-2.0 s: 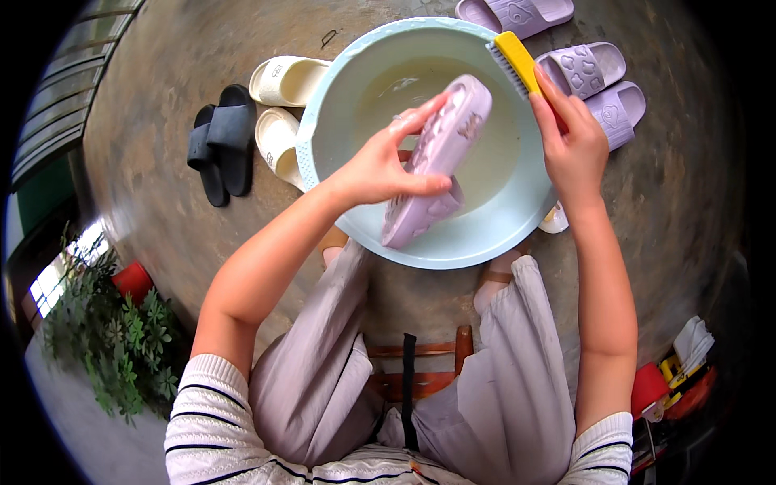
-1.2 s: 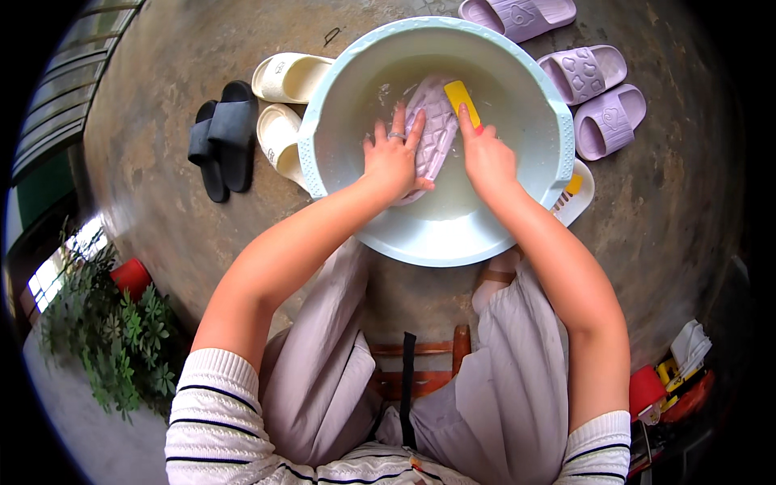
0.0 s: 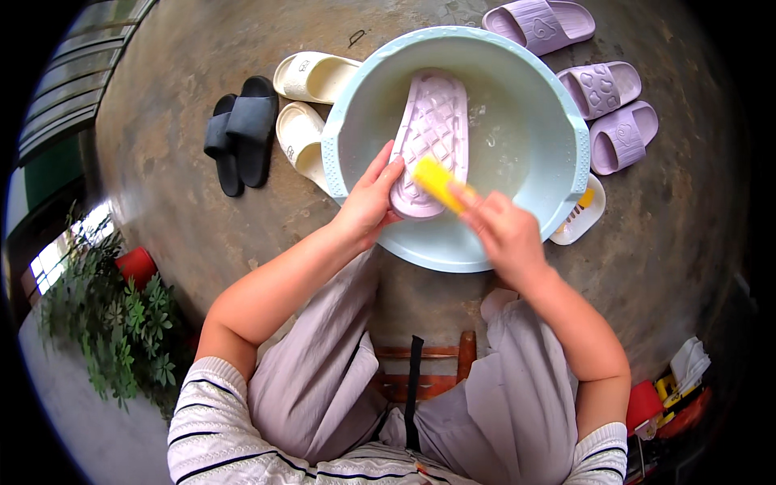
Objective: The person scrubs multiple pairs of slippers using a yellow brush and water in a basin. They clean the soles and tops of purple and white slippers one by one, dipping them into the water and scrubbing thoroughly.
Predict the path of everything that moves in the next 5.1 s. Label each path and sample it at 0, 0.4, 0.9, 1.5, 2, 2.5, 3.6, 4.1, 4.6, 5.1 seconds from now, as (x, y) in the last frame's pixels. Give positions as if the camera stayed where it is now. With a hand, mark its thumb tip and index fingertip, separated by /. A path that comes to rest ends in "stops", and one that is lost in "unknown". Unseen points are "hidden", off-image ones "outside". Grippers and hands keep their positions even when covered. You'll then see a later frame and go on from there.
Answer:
purple slipper with embossed pattern: (430, 143) (448, 146) (425, 137) (435, 145) (403, 138) (421, 137) (430, 117) (453, 145) (445, 120) (449, 116)
yellow scrub brush with red handle: (441, 186) (447, 150) (483, 140) (469, 127) (492, 130) (408, 187) (436, 155) (499, 105) (463, 111) (458, 109)
left hand: (401, 160)/(397, 145) (410, 150)/(417, 134) (398, 184)/(378, 130) (395, 167)/(390, 133) (360, 158)/(352, 133) (372, 175)/(371, 150) (387, 172)/(400, 124) (414, 213)/(454, 191) (403, 170)/(425, 113) (423, 150)/(433, 98)
right hand: (468, 217)/(453, 187) (465, 181)/(458, 156) (494, 155)/(501, 137) (479, 158)/(474, 131) (491, 162)/(491, 124) (430, 229)/(415, 193) (449, 201)/(450, 155) (487, 149)/(501, 116) (470, 152)/(476, 133) (468, 148)/(472, 126)

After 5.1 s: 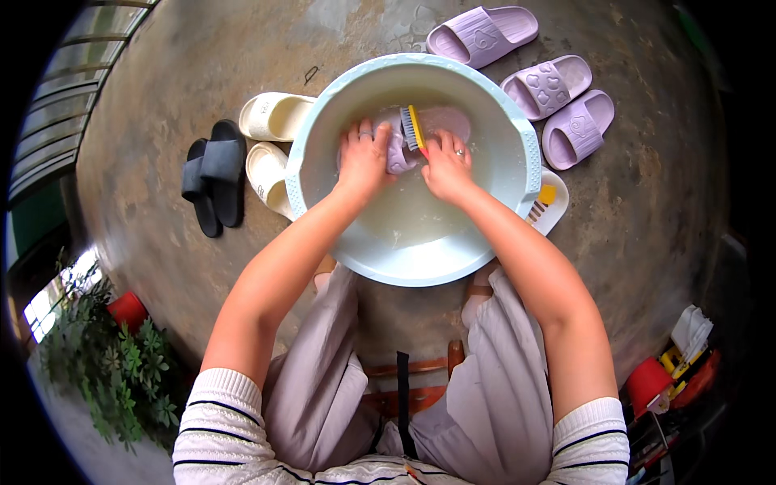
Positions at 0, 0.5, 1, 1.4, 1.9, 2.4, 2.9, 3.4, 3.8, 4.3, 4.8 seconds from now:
purple slipper with embossed pattern: (404, 139) (394, 173) (361, 165) (370, 176) (412, 159) (409, 24) (406, 2) (404, 25) stops
yellow scrub brush with red handle: (413, 131) (501, 114) (494, 118) (474, 138) (464, 166) (448, 153) (429, 190) (431, 182) (447, 162) (464, 140) (441, 137)
white slipper with cartoon logo: (283, 118) (283, 118) (283, 118) (283, 118) (283, 118) (283, 118) (283, 118) (279, 110) (197, 59) (397, 204) (409, 179)
left hand: (385, 175)/(387, 124) (363, 144)/(405, 181) (309, 148)/(367, 171) (318, 182)/(368, 194) (380, 226)/(346, 159) (369, 113)/(303, 31) (420, 21)/outside (293, 104)/(253, 74) (221, 105)/(183, 55) (378, 210)/(377, 159) (386, 205)/(399, 147)
right hand: (427, 168)/(429, 145) (486, 163)/(478, 128) (494, 150)/(498, 119) (479, 171)/(479, 159) (470, 183)/(469, 159) (467, 183)/(465, 158) (452, 217)/(448, 190) (454, 209)/(448, 188) (468, 192)/(462, 165) (474, 168)/(474, 144) (442, 178)/(447, 141)

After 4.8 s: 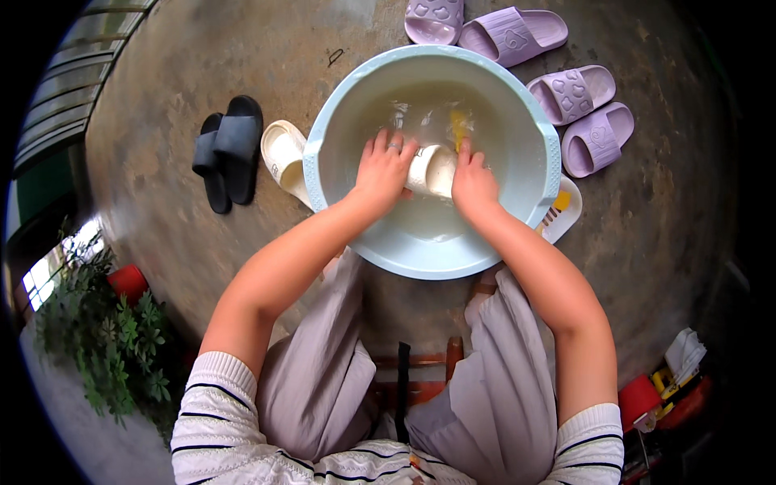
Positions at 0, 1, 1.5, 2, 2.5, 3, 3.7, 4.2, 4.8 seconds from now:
yellow scrub brush with red handle: (461, 131) (455, 152) (438, 175) (450, 173) (449, 171) (463, 166) (417, 192) (555, 160) (538, 235)
white slipper with cartoon logo: (427, 170) (418, 155) (410, 154) (427, 156) (415, 164) (410, 157) (429, 178) (424, 175) (442, 186)
left hand: (399, 194)/(418, 137) (400, 196)/(383, 136) (387, 198)/(383, 144) (392, 144)/(424, 161) (380, 144)/(431, 158) (371, 145)/(426, 155) (388, 161)/(436, 179) (368, 165)/(405, 185) (385, 169)/(416, 192)
right hand: (458, 171)/(466, 136) (480, 185)/(481, 160) (459, 201)/(460, 175) (474, 213)/(472, 180) (462, 202)/(465, 175) (475, 198)/(479, 169) (444, 215)/(442, 189) (563, 197)/(574, 167) (543, 257)/(547, 242)

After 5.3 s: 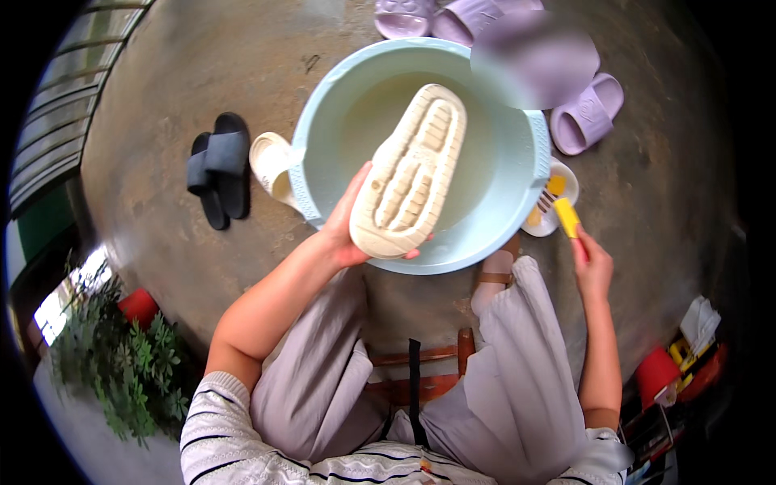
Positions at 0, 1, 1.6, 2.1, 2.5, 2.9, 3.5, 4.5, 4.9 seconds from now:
yellow scrub brush with red handle: (567, 218) (409, 190) (404, 196) (404, 205) (417, 173) (385, 190) (390, 198) (428, 190) (410, 161)
white slipper with cartoon logo: (409, 171) (381, 153) (389, 149) (388, 151) (383, 154) (386, 152) (391, 150) (410, 159) (428, 175)
left hand: (368, 160)/(421, 172) (353, 146)/(402, 143) (369, 169)/(389, 159) (358, 165)/(387, 157) (353, 166)/(384, 162) (348, 159)/(388, 155) (362, 161)/(390, 157) (394, 228)/(394, 165) (398, 236)/(395, 170)
right hand: (576, 242)/(580, 227) (438, 217)/(428, 187) (434, 226)/(425, 197) (433, 232)/(426, 203) (440, 203)/(429, 175) (413, 211)/(386, 186) (416, 206)/(400, 180) (435, 211)/(418, 182) (432, 192)/(415, 163)

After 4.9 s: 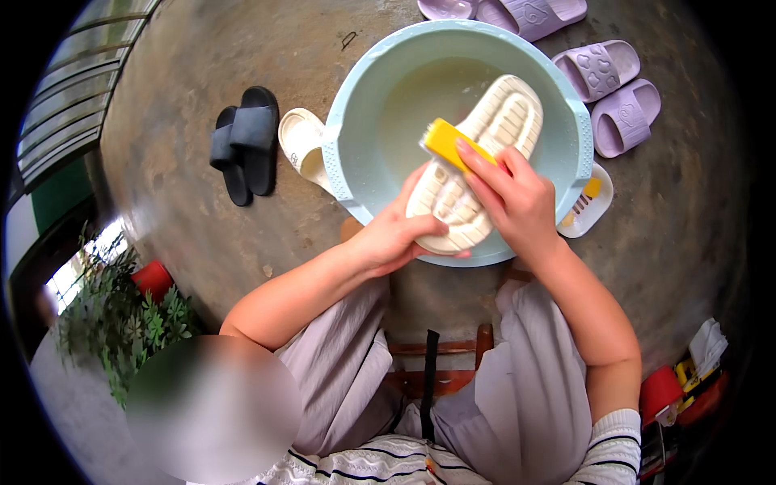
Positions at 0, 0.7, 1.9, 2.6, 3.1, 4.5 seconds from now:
yellow scrub brush with red handle: (457, 148) (469, 122) (445, 129) (462, 109) (465, 138) (552, 105)
white slipper with cartoon logo: (474, 165) (466, 152) (453, 143) (455, 148) (451, 145) (411, 122)
left hand: (439, 225)/(439, 156) (435, 227)/(435, 157) (448, 164)/(435, 115) (454, 164)/(444, 115) (452, 178)/(437, 120) (405, 162)/(392, 119)
right hand: (477, 183)/(464, 150) (485, 156)/(480, 117) (469, 159)/(463, 113) (470, 156)/(473, 105) (479, 174)/(475, 130) (516, 137)/(555, 102)

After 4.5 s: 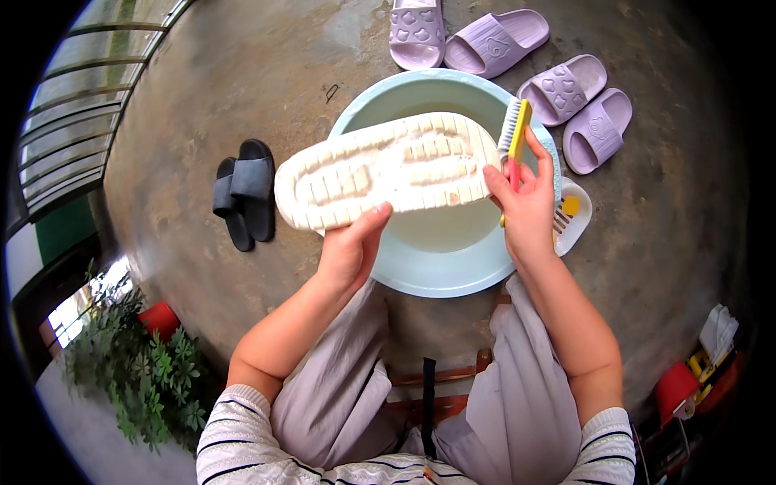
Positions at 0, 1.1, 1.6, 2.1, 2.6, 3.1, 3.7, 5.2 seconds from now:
yellow scrub brush with red handle: (515, 136) (470, 134) (446, 189) (451, 181) (462, 141) (492, 113) (491, 152) (498, 137)
white slipper with cartoon logo: (388, 171) (439, 215) (424, 195) (421, 198) (433, 213) (445, 183) (425, 188) (436, 203)
left hand: (384, 207)/(372, 169) (427, 206)/(412, 158) (401, 180)/(398, 141) (400, 183)/(404, 150) (428, 208)/(417, 159) (447, 224)/(422, 155) (434, 232)/(390, 150) (419, 220)/(423, 172)
right hand: (483, 172)/(520, 132) (469, 182)/(467, 136) (464, 214)/(460, 170) (465, 211)/(465, 164) (461, 189)/(465, 139) (447, 188)/(499, 114) (471, 203)/(501, 141) (503, 169)/(507, 126)

